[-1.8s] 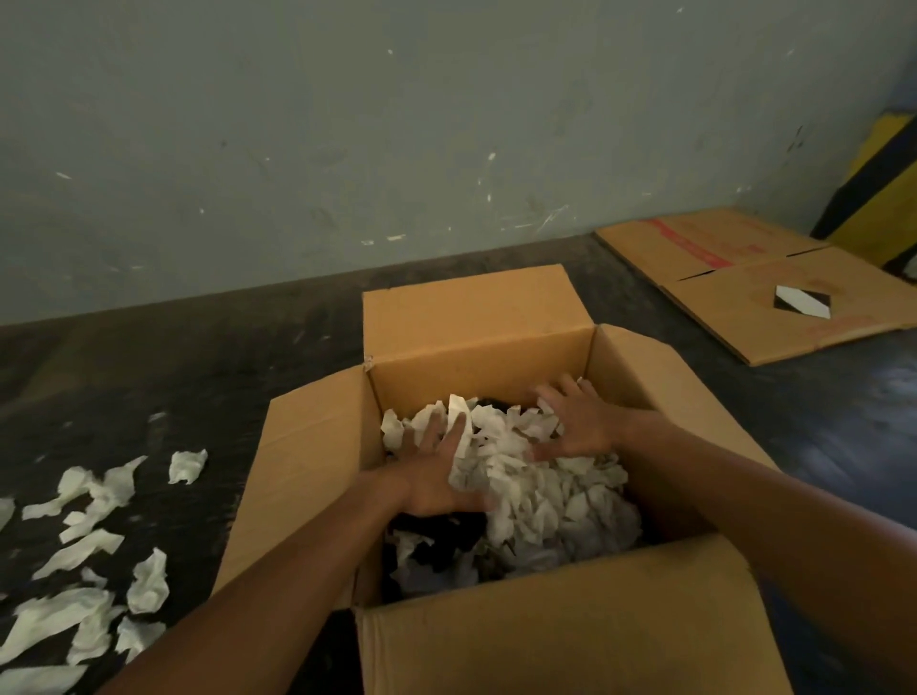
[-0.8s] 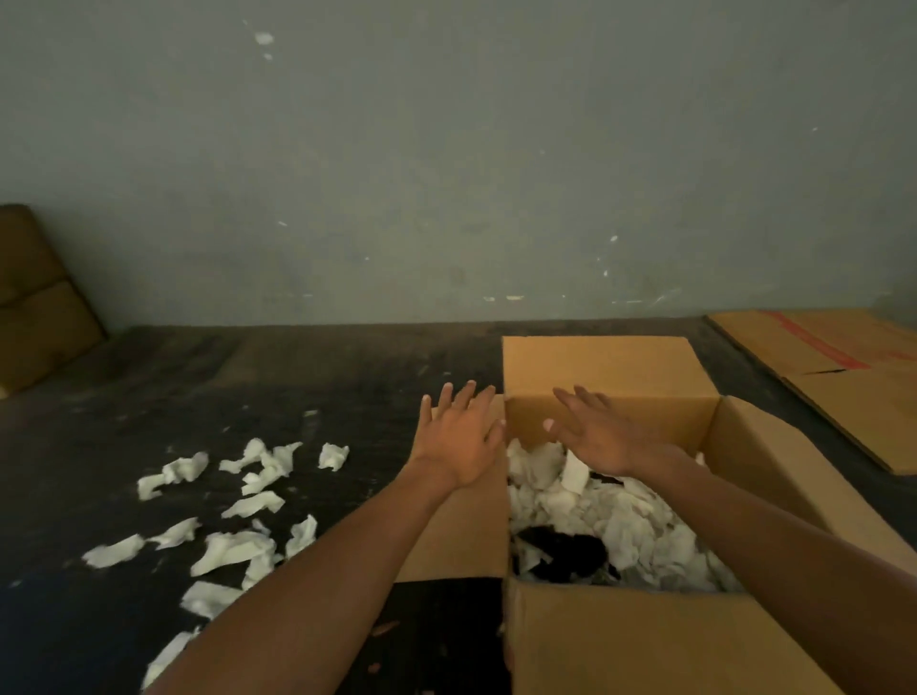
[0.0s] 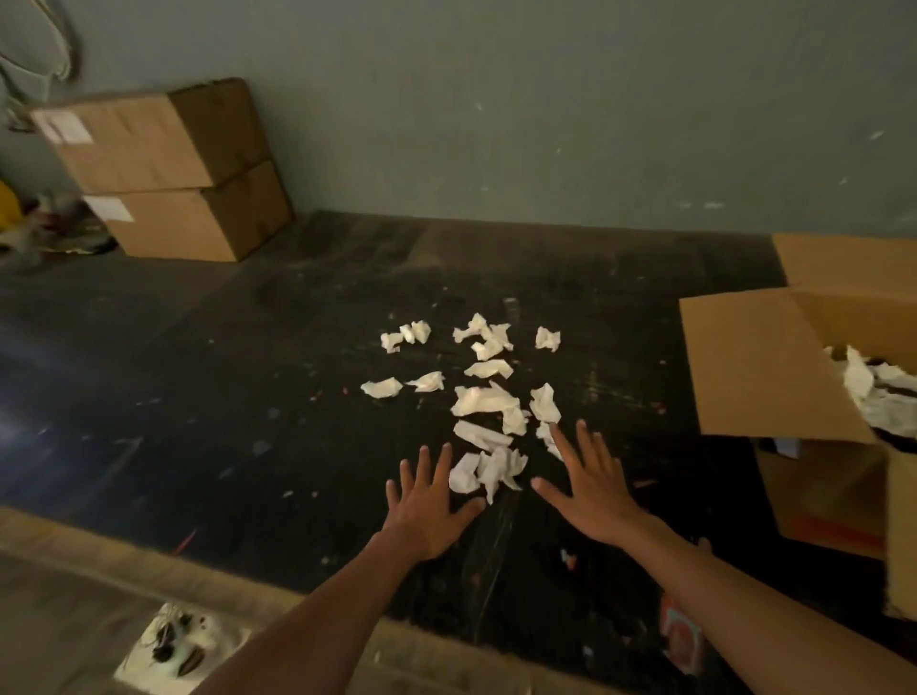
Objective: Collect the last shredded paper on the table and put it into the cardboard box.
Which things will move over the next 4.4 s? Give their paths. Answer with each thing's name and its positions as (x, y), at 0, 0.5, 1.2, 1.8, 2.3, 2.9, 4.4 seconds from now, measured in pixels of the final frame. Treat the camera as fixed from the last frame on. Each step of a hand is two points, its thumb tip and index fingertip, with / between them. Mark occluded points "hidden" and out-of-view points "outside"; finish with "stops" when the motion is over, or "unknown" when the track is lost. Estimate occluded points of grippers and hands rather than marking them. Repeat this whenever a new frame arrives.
white shredded paper scraps: (487, 406) (488, 409) (469, 400) (473, 413) (464, 405) (457, 389) (510, 382)
left hand: (483, 499)/(447, 440) (502, 481)/(454, 412) (407, 372)/(389, 339) (428, 335)/(418, 315) (429, 388)/(430, 337) (451, 406)/(436, 348) (388, 371)/(393, 353)
right hand: (531, 480)/(552, 422) (522, 423)/(545, 391) (515, 333)/(526, 327) (464, 322)/(464, 324) (463, 387)/(477, 339) (462, 412)/(464, 345) (485, 344)/(482, 355)

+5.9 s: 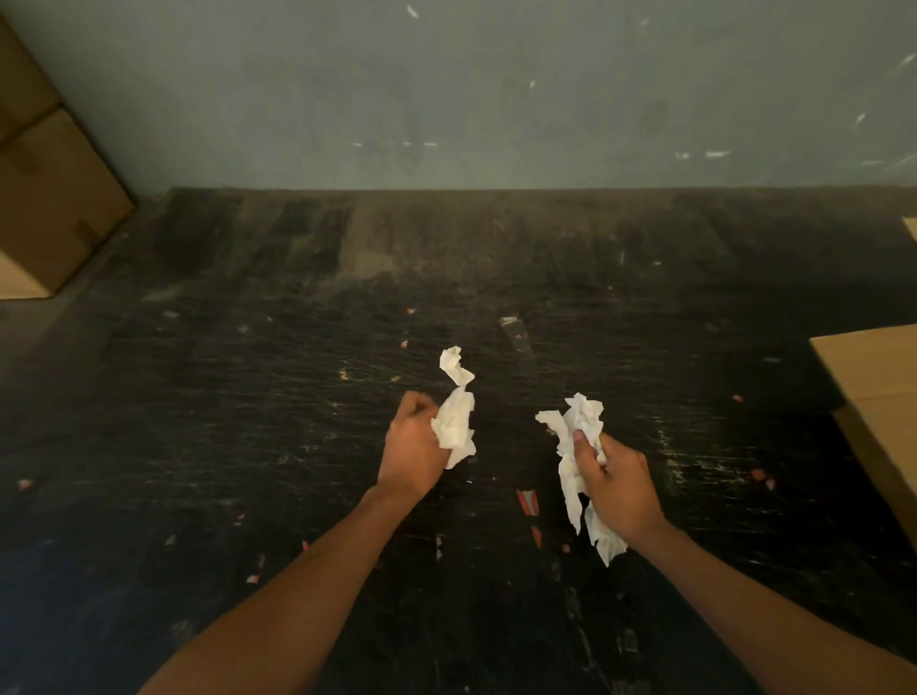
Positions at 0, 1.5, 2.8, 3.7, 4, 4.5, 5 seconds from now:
white shredded paper scraps: (577, 451) (845, 465) outside outside outside outside outside
left hand: (453, 429)/(446, 423) (579, 422)/(575, 390) outside outside outside outside outside
right hand: (578, 435)/(588, 470) (862, 433)/(864, 502) outside outside outside outside outside

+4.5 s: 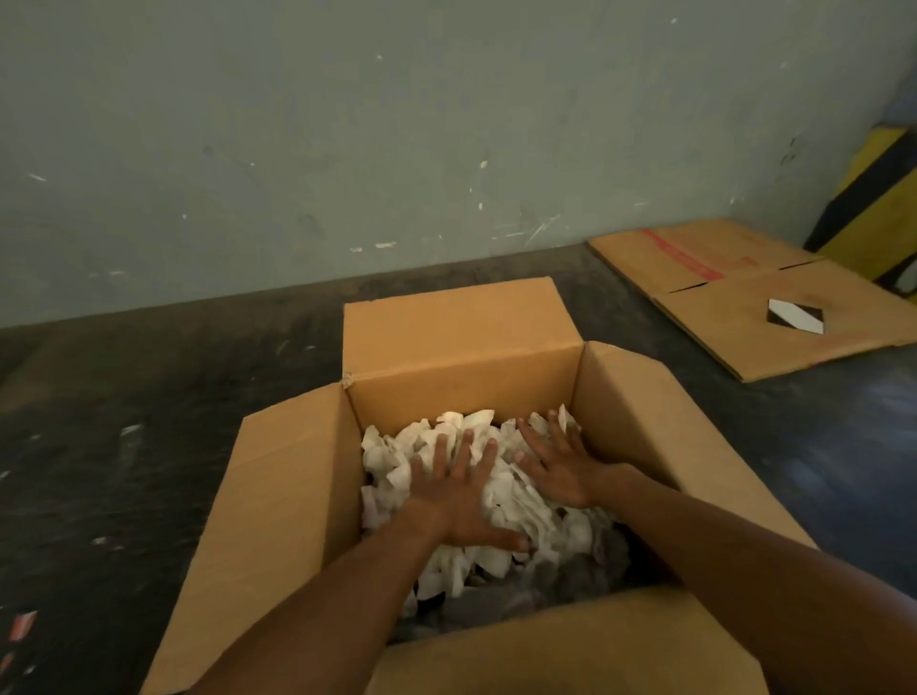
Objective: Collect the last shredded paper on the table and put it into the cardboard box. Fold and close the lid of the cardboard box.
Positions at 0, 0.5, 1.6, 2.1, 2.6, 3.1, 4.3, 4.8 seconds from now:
white shredded paper scraps: (499, 484) (506, 492) (467, 508) stops
cardboard box with red print: (480, 509) (480, 509) (480, 509) (488, 523) (460, 546) (381, 557) (375, 567) (369, 599)
left hand: (525, 545)/(491, 436) (530, 536)/(498, 442) (412, 458)/(405, 403) (373, 478)/(332, 418) (339, 460)/(312, 417) (219, 484)/(200, 448) (242, 578)/(274, 532) outside/(189, 625)
right hand: (514, 455)/(518, 418) (516, 469)/(514, 435) (599, 429)/(593, 395) (735, 525)/(737, 541) (619, 533)/(610, 458) (409, 686)/(415, 523) (408, 594)/(409, 532) (576, 655)/(475, 627)

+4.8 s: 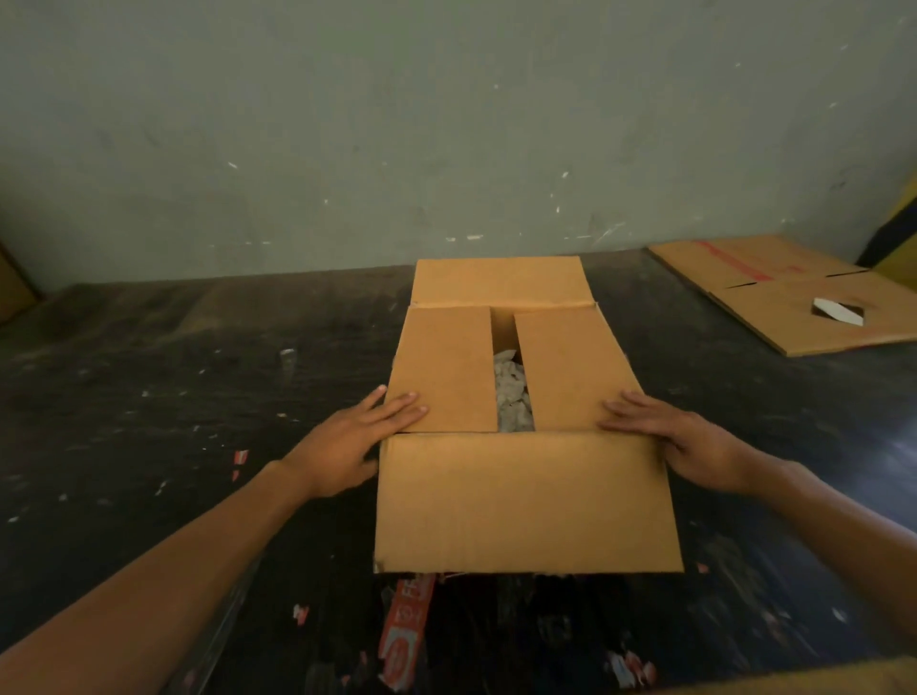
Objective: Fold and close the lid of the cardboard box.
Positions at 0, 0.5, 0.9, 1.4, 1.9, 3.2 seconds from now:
cardboard box with red print: (516, 423) (516, 414) (514, 406) (514, 383) (512, 386) (509, 394)
left hand: (382, 462)/(423, 403) (406, 423)/(413, 419) (418, 392)/(378, 365) (420, 362)/(384, 346) (418, 357)/(392, 347) (413, 350)/(399, 335)
right hand: (663, 449)/(600, 422) (641, 408)/(625, 417) (609, 364)/(626, 344) (563, 319)/(567, 310) (553, 261)/(562, 267) (574, 320)/(564, 308)

